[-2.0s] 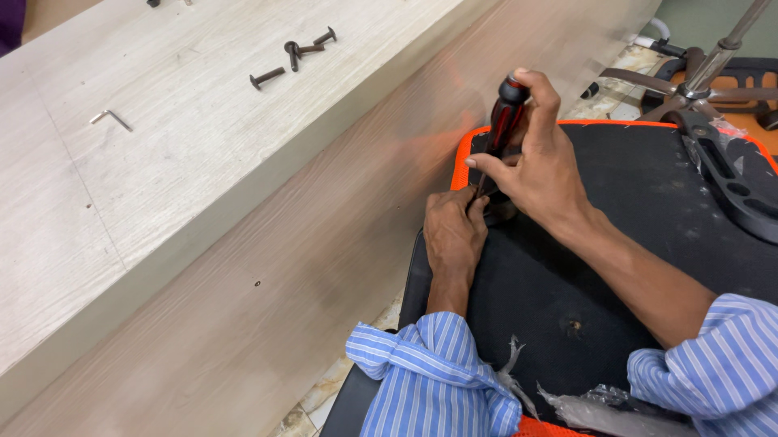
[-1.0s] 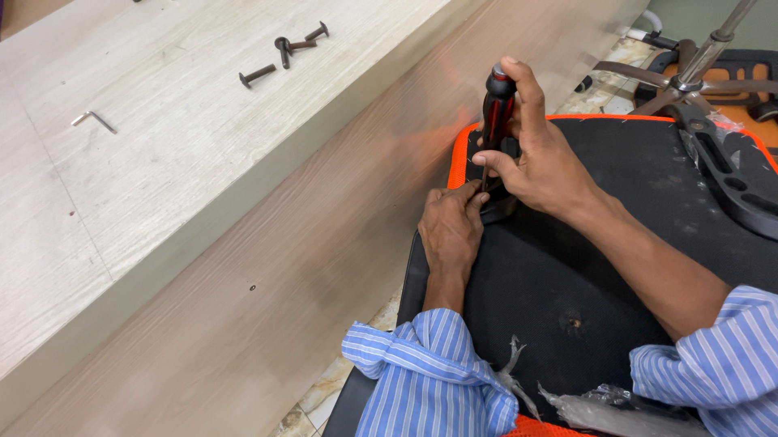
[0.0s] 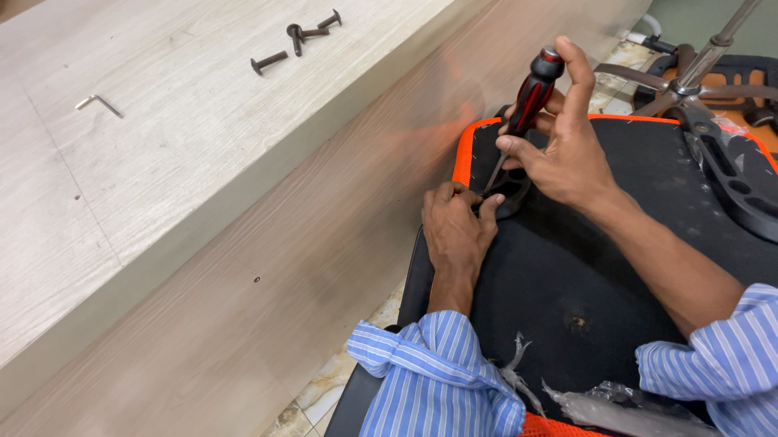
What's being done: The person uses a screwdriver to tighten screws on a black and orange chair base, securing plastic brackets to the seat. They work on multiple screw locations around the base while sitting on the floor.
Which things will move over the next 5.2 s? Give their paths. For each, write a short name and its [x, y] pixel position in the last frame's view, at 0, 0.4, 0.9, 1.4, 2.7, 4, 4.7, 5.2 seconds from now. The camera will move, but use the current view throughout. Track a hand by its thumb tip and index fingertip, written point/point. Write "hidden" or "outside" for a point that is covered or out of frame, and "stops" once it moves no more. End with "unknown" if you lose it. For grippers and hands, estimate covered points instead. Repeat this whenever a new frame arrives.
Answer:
red and black screwdriver: [525, 112] [530, 114] [507, 125] [518, 118] [507, 114] [507, 121] [532, 113] [534, 111]
left hand: [501, 199]/[479, 202] [506, 200]/[478, 210] [496, 197]/[478, 201] [492, 193]/[475, 196] [489, 192]/[477, 192] [481, 193]/[470, 194] [489, 204]/[474, 196] [491, 209]/[478, 204]
right hand: [502, 140]/[564, 43] [505, 144]/[573, 46] [492, 162]/[534, 64] [489, 153]/[547, 58] [487, 146]/[538, 45] [482, 158]/[533, 58] [508, 139]/[562, 51] [506, 137]/[565, 50]

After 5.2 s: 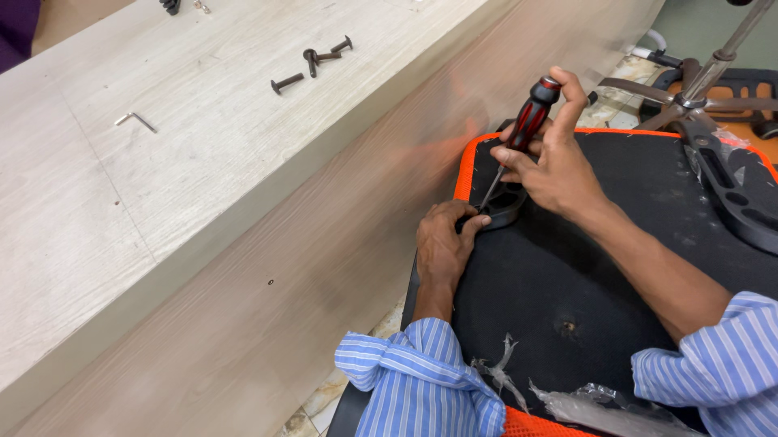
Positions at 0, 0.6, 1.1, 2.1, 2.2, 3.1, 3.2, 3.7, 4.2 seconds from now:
red and black screwdriver: [525, 129] [534, 135] [527, 134] [518, 135] [518, 132] [509, 137] [506, 137] [497, 143] [502, 137]
left hand: [488, 219]/[477, 215] [474, 212]/[476, 207] [464, 214]/[474, 205] [463, 218]/[477, 190] [463, 218]/[472, 183] [465, 221]/[476, 194] [465, 220]/[476, 194] [489, 200]/[480, 194] [496, 206]/[486, 204]
right hand: [500, 152]/[551, 75] [498, 159]/[562, 77] [495, 159]/[550, 78] [494, 153]/[542, 81] [497, 152]/[542, 82] [489, 156]/[529, 89] [488, 157]/[526, 90] [474, 169]/[513, 87] [493, 152]/[516, 83]

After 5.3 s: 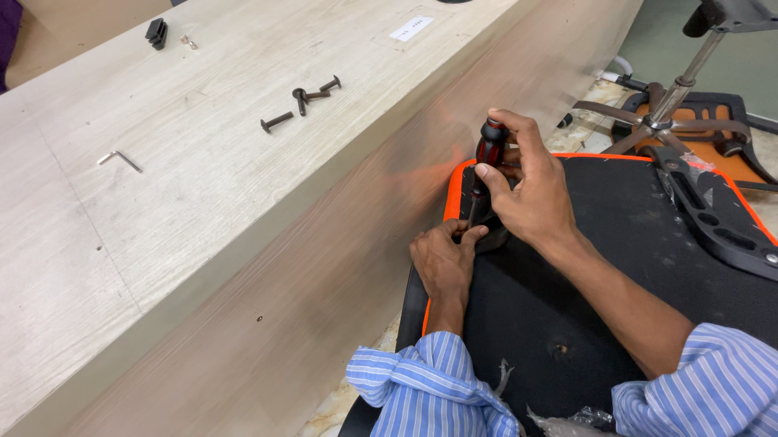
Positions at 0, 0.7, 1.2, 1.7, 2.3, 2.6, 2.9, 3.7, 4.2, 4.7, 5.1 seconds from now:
red and black screwdriver: [486, 159] [489, 170] [486, 177] [493, 167] [485, 171] [485, 178] [488, 174] [488, 172] [497, 169] [488, 174] [496, 171]
right hand: [478, 168]/[495, 112] [467, 187]/[506, 122] [473, 190]/[498, 130] [478, 183]/[516, 115] [472, 190]/[505, 125] [459, 201]/[502, 136] [478, 189]/[504, 127] [470, 185]/[503, 125] [477, 177]/[513, 122] [472, 180]/[500, 124] [473, 178]/[506, 121]

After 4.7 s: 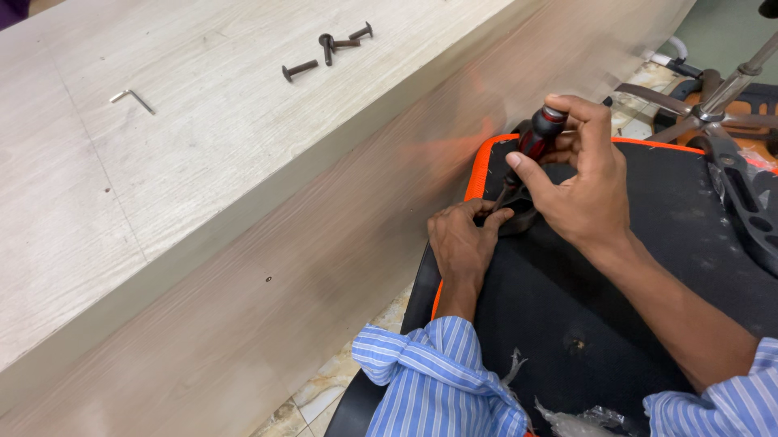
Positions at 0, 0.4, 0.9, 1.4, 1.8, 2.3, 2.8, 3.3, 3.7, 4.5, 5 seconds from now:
red and black screwdriver: [529, 149] [538, 147] [536, 143] [541, 141] [539, 142] [532, 142] [529, 143] [531, 148] [536, 143] [545, 141] [531, 141]
right hand: [509, 155]/[552, 93] [511, 153]/[559, 91] [526, 152]/[564, 99] [523, 155]/[574, 97] [533, 152]/[576, 97] [527, 154]/[566, 102] [511, 167]/[557, 104] [512, 164]/[557, 101] [516, 158]/[564, 98] [523, 153]/[576, 102] [517, 162]/[557, 104]

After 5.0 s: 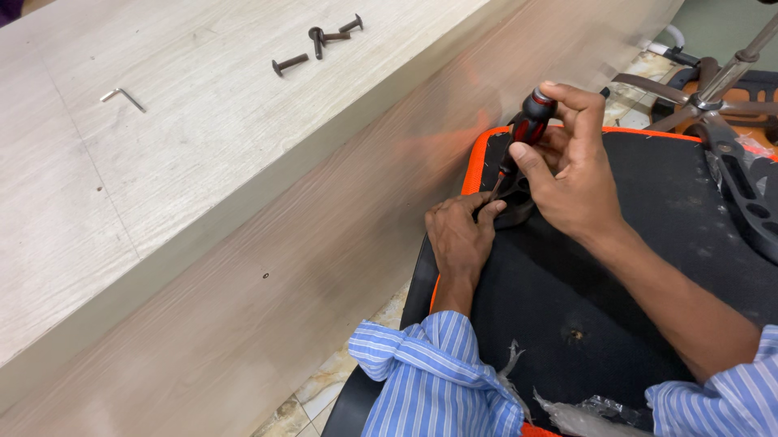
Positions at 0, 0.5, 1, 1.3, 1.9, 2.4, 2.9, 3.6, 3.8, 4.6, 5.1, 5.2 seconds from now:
right hand: [511, 155]/[549, 95] [499, 161]/[546, 98] [509, 154]/[554, 89] [522, 142]/[559, 91] [508, 160]/[547, 104] [522, 152]/[550, 91] [506, 157]/[542, 105] [492, 166]/[538, 93] [506, 151]/[544, 89] [511, 149]/[552, 95] [507, 147]/[556, 97] [516, 148]/[554, 99]

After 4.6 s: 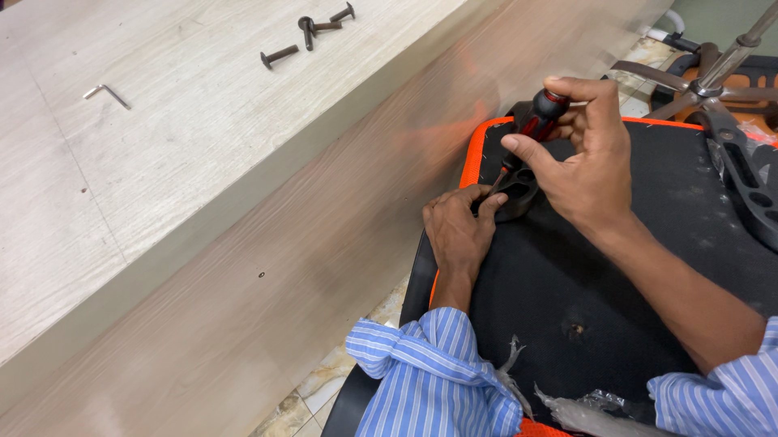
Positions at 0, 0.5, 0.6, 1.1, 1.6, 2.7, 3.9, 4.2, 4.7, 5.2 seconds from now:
red and black screwdriver: [531, 131] [529, 129] [524, 128] [530, 130] [523, 129] [510, 132] [518, 132] [512, 134] [518, 137] [525, 136]
right hand: [510, 139]/[551, 82] [505, 137]/[556, 84] [515, 138]/[554, 86] [529, 130]/[556, 92] [512, 138]/[544, 83] [507, 145]/[530, 99] [502, 151]/[541, 88] [505, 146]/[531, 102] [496, 149]/[536, 95] [497, 146]/[539, 86]

